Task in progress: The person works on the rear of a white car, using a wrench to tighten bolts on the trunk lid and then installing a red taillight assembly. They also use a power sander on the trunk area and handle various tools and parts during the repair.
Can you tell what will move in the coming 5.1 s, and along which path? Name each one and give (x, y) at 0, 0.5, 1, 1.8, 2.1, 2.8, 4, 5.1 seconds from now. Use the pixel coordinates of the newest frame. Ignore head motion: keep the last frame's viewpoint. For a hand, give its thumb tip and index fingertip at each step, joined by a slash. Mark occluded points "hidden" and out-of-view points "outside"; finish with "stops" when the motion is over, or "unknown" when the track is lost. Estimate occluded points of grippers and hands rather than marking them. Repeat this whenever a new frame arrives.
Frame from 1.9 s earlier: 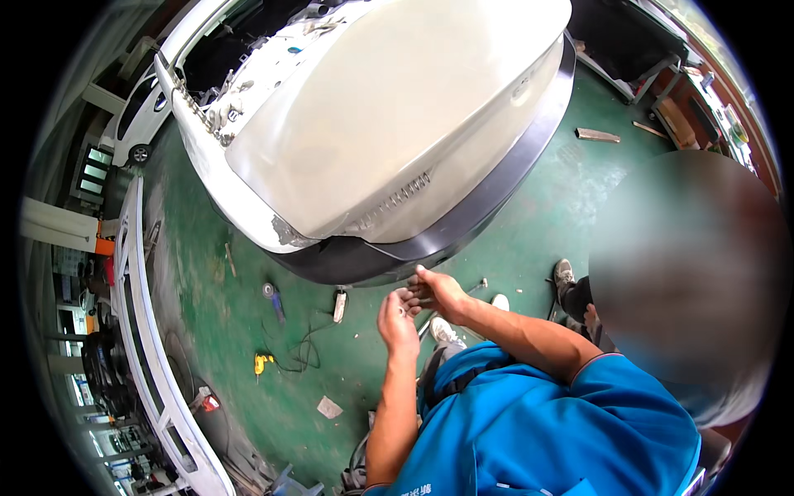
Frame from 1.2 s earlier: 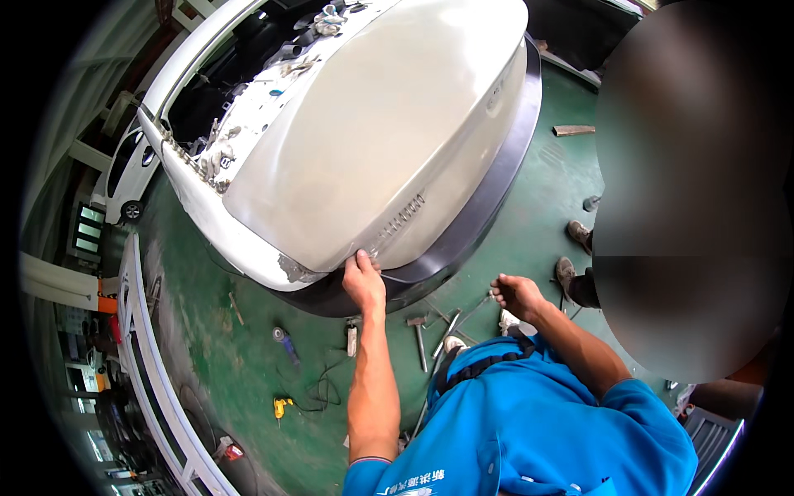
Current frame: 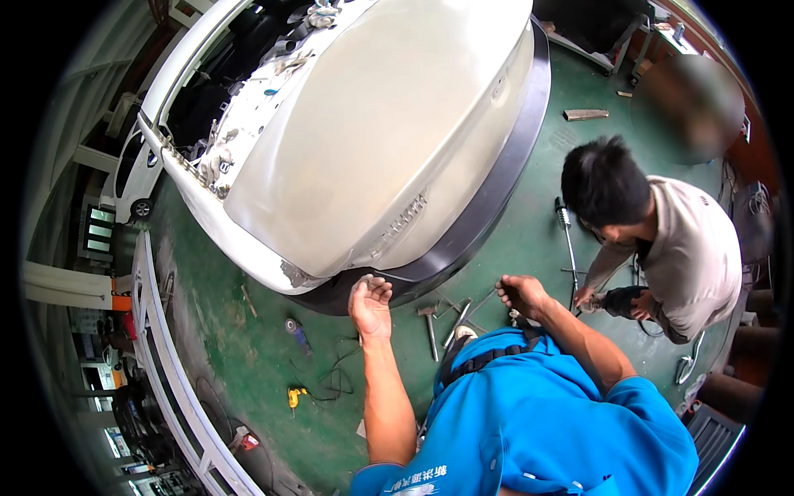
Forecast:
left hand: (359, 282)/(371, 276) (370, 249)/(366, 254) (363, 251)/(373, 259) (366, 252)/(369, 260) (367, 251)/(371, 256) (366, 280)/(378, 278) (373, 244)/(376, 252) (375, 248)/(371, 250)

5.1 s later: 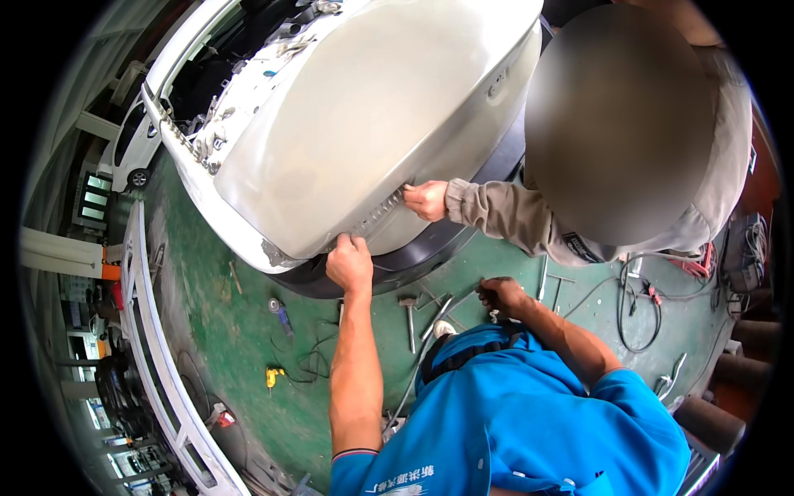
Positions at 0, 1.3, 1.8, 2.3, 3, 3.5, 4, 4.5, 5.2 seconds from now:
thin steel rod: (429, 294) (429, 294) (429, 294) (429, 294) (429, 294) (423, 300) (428, 368) (337, 281) (338, 264)
handful of metal pull washers: hidden (402, 307) (409, 379) hidden hidden hidden hidden hidden hidden
left hand: (353, 236)/(349, 238) (396, 290)/(413, 282) (395, 376)/(404, 374) outside outside (455, 385)/(450, 382) (428, 376)/(426, 372) (318, 321)/(329, 321) (313, 295)/(323, 293)
right hand: (483, 282)/(478, 291) (404, 320)/(395, 304) (447, 318)/(446, 315) (470, 305)/(474, 302) (472, 328)/(474, 327) (431, 298)/(433, 296) (440, 367)/(443, 366) (429, 252)/(423, 229) (440, 222)/(445, 208)

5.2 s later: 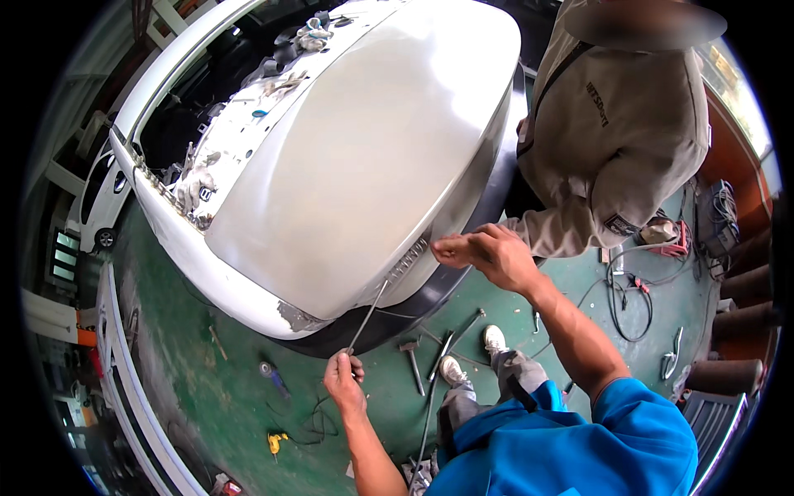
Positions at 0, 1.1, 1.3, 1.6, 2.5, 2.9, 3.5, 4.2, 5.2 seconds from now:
thin steel rod: (367, 317) (377, 287) (395, 268) (393, 250) (406, 249) stops
steel slide hammer with hook: (536, 320) (536, 320) (536, 320) (536, 320) (526, 274) (549, 306) (472, 328) (466, 314) (452, 297)
left hand: (341, 354)/(350, 351) (340, 319)/(343, 313) (352, 304)/(355, 299) (354, 290)/(363, 286) (480, 389)/(470, 377) (559, 331)/(556, 308) (498, 323)/(503, 328) (447, 275)/(456, 282) (422, 258)/(432, 260)
right hand: (473, 257)/(474, 243) (538, 404)/(535, 398) (536, 394)/(538, 391) (543, 384)/(543, 382) (514, 305)/(516, 307) (568, 323)/(567, 330) (502, 387)/(493, 371) (507, 378)/(506, 373) (493, 365)/(490, 358)

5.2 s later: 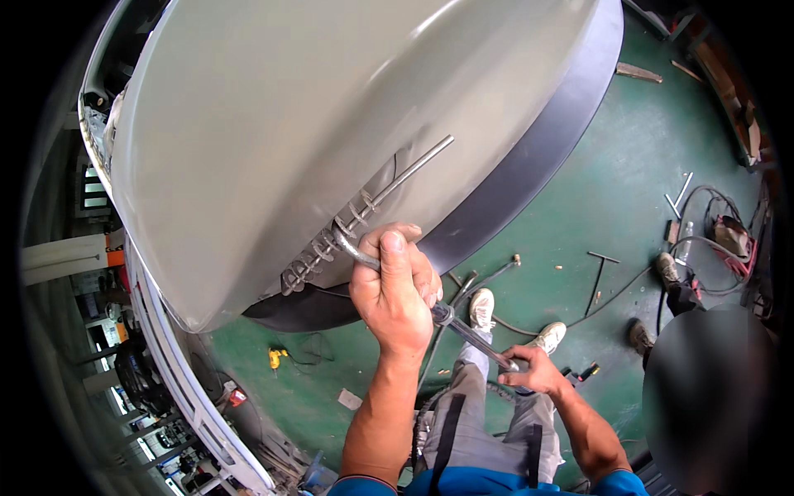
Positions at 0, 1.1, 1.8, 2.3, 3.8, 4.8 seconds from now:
steel slide hammer with hook: (444, 315) (437, 306) (431, 300) (430, 307) (560, 264) (544, 242)
left hand: (384, 232)/(416, 232) (375, 235)/(405, 229) (381, 231)/(407, 230) (386, 227)/(414, 232) (472, 379)/(469, 370) (303, 277)/(300, 270)
right hand: (501, 381)/(502, 364) (488, 361)/(488, 344) (487, 354)/(485, 336) (469, 354)/(470, 334) (535, 317)/(536, 312) (283, 304)/(185, 252)

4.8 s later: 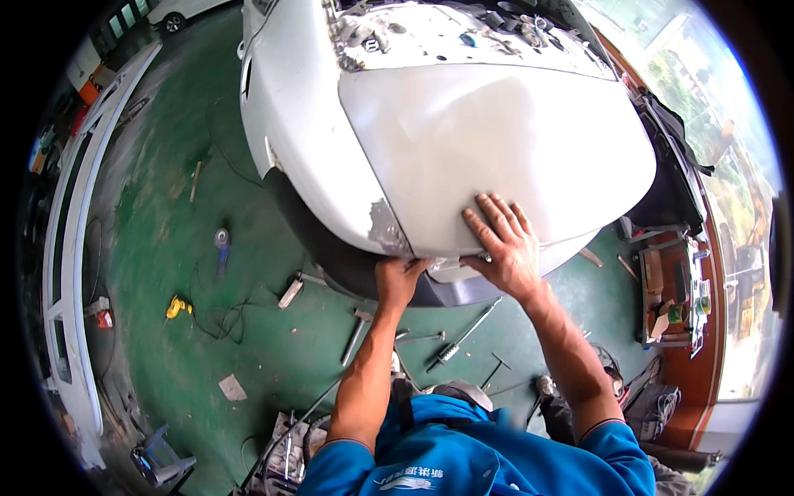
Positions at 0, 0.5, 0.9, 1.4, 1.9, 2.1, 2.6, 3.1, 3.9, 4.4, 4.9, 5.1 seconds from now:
thin steel rod: (501, 251) (501, 251) (494, 250) (480, 334) (519, 340) (511, 351) (510, 342) (517, 267) (525, 316) hidden hidden hidden
left hand: (428, 260)/(422, 255) (437, 274)/(427, 265) (442, 260)/(439, 250) (417, 347)/(412, 342) (457, 258)/(446, 249) (460, 256)/(453, 249) (459, 252)/(461, 258) (457, 255)/(454, 259) (466, 258)/(456, 256) (459, 252)/(455, 262) (463, 256)/(453, 259) (457, 256)/(456, 262)
right hand: (470, 266)/(467, 212) (530, 285)/(536, 268) (501, 297)/(500, 285) (473, 328)/(453, 319) (508, 323)/(493, 326) (512, 336)/(499, 338) (506, 329)/(492, 331) (508, 267)/(506, 260) (515, 316)/(518, 313) (505, 254)/(500, 246) (502, 253)/(498, 253) (498, 251)/(499, 258)

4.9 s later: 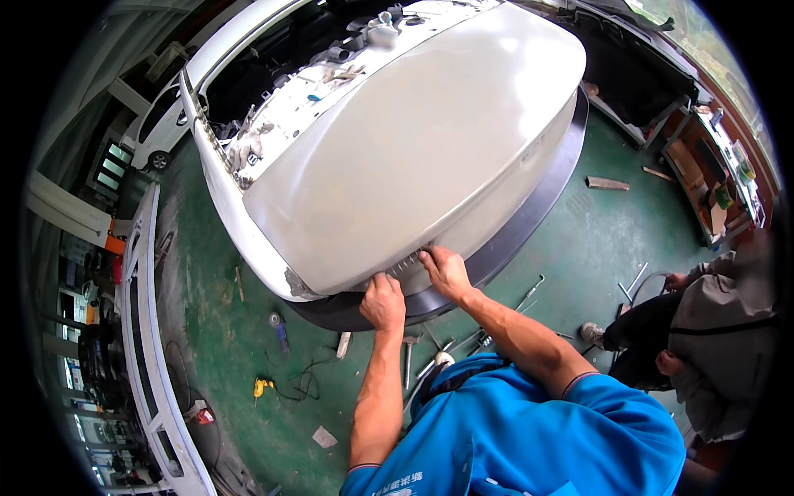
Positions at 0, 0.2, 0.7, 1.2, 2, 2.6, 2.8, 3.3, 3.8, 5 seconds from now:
small metal pull washer: (387, 274) (386, 274) (395, 286) (387, 300) (395, 301) (395, 292) hidden hidden hidden (390, 301)
left hand: (387, 274)/(383, 279) (386, 275)/(391, 280) (394, 287)/(397, 289) (381, 284)/(390, 286) (393, 284)/(399, 284) (393, 275)/(394, 272) (395, 271)/(393, 270) (390, 269)/(397, 281) (390, 272)/(391, 276) (382, 287)/(390, 284)
right hand: (421, 255)/(425, 255) (419, 254)/(428, 259) (420, 251)/(426, 258) (421, 256)/(429, 252) (423, 253)/(422, 254) (435, 279)/(426, 279) (418, 265)/(424, 264) stops

